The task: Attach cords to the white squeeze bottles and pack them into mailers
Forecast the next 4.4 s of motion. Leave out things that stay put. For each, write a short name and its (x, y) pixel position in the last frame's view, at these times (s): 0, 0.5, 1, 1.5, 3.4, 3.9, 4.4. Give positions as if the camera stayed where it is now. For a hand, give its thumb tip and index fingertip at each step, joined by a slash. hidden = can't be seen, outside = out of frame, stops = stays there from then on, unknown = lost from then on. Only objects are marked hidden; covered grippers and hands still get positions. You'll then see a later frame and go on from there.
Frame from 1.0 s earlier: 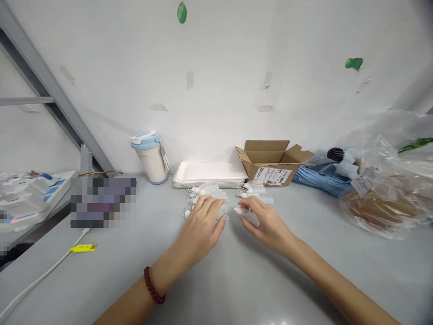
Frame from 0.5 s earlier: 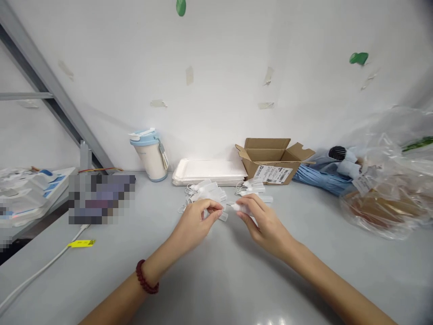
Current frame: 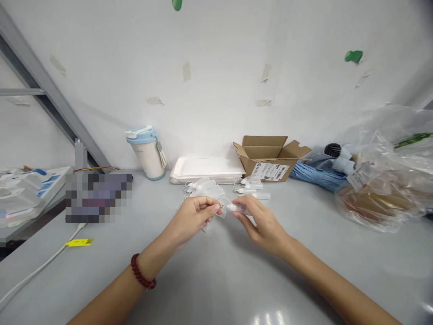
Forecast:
white squeeze bottle with cord: (237, 208) (238, 207) (238, 209) (233, 216) (193, 192) (198, 190) (199, 189)
left hand: (222, 205)/(222, 211) (222, 205)/(221, 212) (222, 205)/(221, 213) (223, 213)/(222, 220) (186, 183)/(188, 190) (190, 184)/(192, 192) (192, 182)/(193, 191)
right hand: (237, 213)/(232, 206) (238, 214)/(233, 206) (238, 215)/(232, 208) (236, 220)/(227, 215) unknown

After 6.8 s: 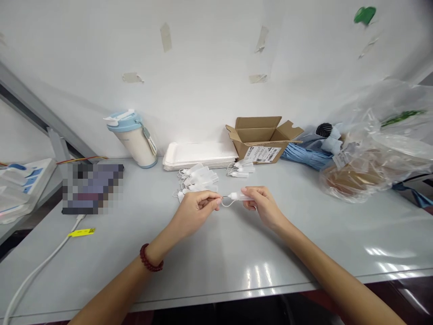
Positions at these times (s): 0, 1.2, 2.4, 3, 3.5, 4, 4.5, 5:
white squeeze bottle with cord: (241, 196) (239, 205) (226, 188) (177, 192) (167, 196) stops
white squeeze bottle with cord: (241, 174) (241, 174) (241, 174) (241, 174) (242, 179) (227, 192) (233, 191) (231, 197)
left hand: (221, 200)/(224, 203) (223, 213)/(225, 223) (209, 190)/(208, 195) (174, 178)/(167, 191) (176, 177)/(174, 185) (215, 191)/(215, 179) (214, 194)/(211, 204) (214, 192)/(215, 201)
right hand: (241, 189)/(252, 206) (237, 195)/(250, 208) (236, 195)/(239, 196) (236, 186)/(231, 174) (243, 185)/(233, 179) (230, 197)/(224, 188) (235, 191)/(230, 185) (231, 196)/(228, 189)

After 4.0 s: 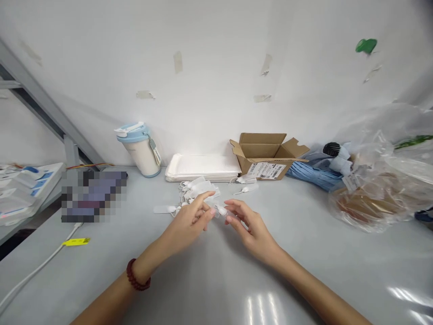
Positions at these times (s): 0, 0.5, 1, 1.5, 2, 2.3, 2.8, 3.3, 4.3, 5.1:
white squeeze bottle with cord: (227, 212) (233, 210) (231, 217) (231, 218) (231, 221) (232, 220) (233, 225) (233, 224) (191, 196) hidden
white squeeze bottle with cord: (250, 188) (250, 188) (250, 188) (250, 188) (250, 188) (250, 188) (250, 188) (250, 188) (253, 193) (248, 216)
left hand: (214, 209)/(216, 196) (214, 212)/(210, 222) (214, 210)/(214, 219) (215, 210)/(218, 220) (215, 211)/(218, 222) (217, 213)/(217, 225) (219, 220)/(220, 234) (219, 224)/(221, 225) (176, 187)/(176, 193) (212, 212)/(215, 210)
right hand: (230, 217)/(225, 206) (236, 210)/(231, 203) (231, 216)/(228, 207) (232, 217)/(229, 209) (232, 218)/(230, 213) (232, 218)/(231, 212) (234, 222)/(234, 218) (236, 223)/(235, 219) (255, 201)/(246, 193) (242, 210)/(242, 216)

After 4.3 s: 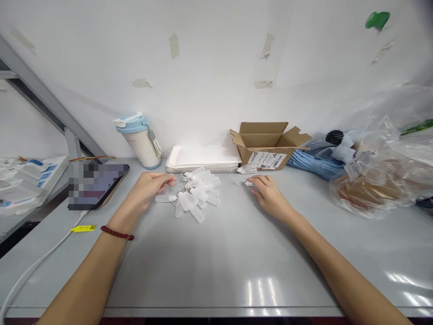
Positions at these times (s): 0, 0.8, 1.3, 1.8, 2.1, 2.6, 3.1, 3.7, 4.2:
white squeeze bottle with cord: (253, 182) (247, 202) (232, 216) (233, 214) (235, 214) (236, 214) (235, 215) stops
left hand: (177, 177)/(177, 182) (211, 199)/(215, 198) (221, 209)/(223, 220) (221, 209)/(222, 219) (223, 211)/(225, 220) (223, 211)/(224, 221) (223, 210)/(223, 221) (224, 215)/(224, 228) (223, 215)/(226, 223)
right hand: (255, 190)/(246, 183) (242, 198)/(242, 203) (228, 215)/(228, 221) (230, 213)/(229, 217) (229, 214)/(230, 218) (230, 215)/(231, 219) (229, 215)/(230, 217) (228, 219)/(228, 218) (229, 218)/(229, 216)

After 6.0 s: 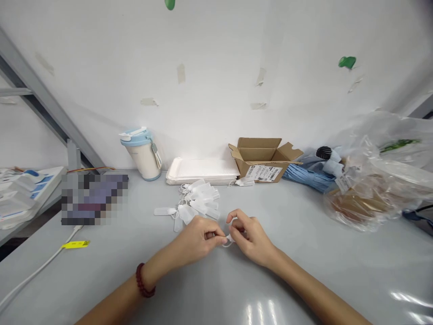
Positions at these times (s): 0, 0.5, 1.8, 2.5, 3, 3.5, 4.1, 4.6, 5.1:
white squeeze bottle with cord: (233, 235) (191, 195) hidden hidden hidden hidden hidden hidden hidden
white squeeze bottle with cord: (246, 183) (246, 183) (248, 185) (231, 206) (233, 205) (235, 203) (231, 208) (230, 209) (228, 213)
left hand: (225, 238)/(223, 248) (186, 191)/(179, 204) (183, 188)/(177, 202) (211, 209)/(214, 209) (212, 205)/(213, 216) (213, 205)/(216, 204) (215, 208)/(219, 219) (215, 207)/(217, 219) (215, 210)/(214, 224)
right hand: (231, 228)/(228, 226) (256, 204)/(242, 214) (251, 187)/(243, 180) (236, 206)/(230, 202) (245, 205)/(233, 203) (246, 202)/(235, 201) (244, 207)/(230, 205) (241, 210)/(227, 205) (237, 217)/(223, 208)

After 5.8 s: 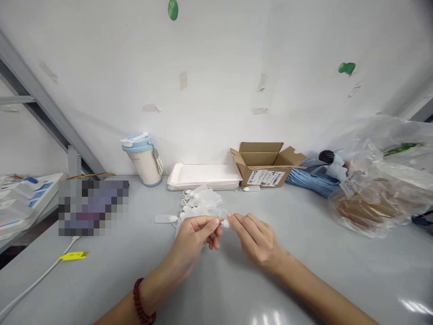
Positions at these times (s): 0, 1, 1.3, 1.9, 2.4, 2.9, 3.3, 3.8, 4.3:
white squeeze bottle with cord: (231, 223) (194, 196) (196, 196) hidden hidden hidden hidden hidden hidden
white squeeze bottle with cord: (252, 189) (252, 189) (252, 189) (255, 194) (254, 202) (244, 223) (244, 229) stops
left hand: (221, 217)/(222, 235) (182, 194)/(184, 201) (182, 196)/(182, 205) (187, 197)/(180, 200) (198, 206)/(196, 206) (213, 220)/(217, 211) (218, 219)/(220, 224) (219, 218)/(220, 224) (220, 220)/(222, 227)
right hand: (240, 228)/(227, 218) (245, 198)/(244, 187) (250, 198)/(248, 188) (256, 197)/(250, 191) (247, 199)/(246, 201) (238, 210)/(243, 226) (238, 212)/(246, 231) stops

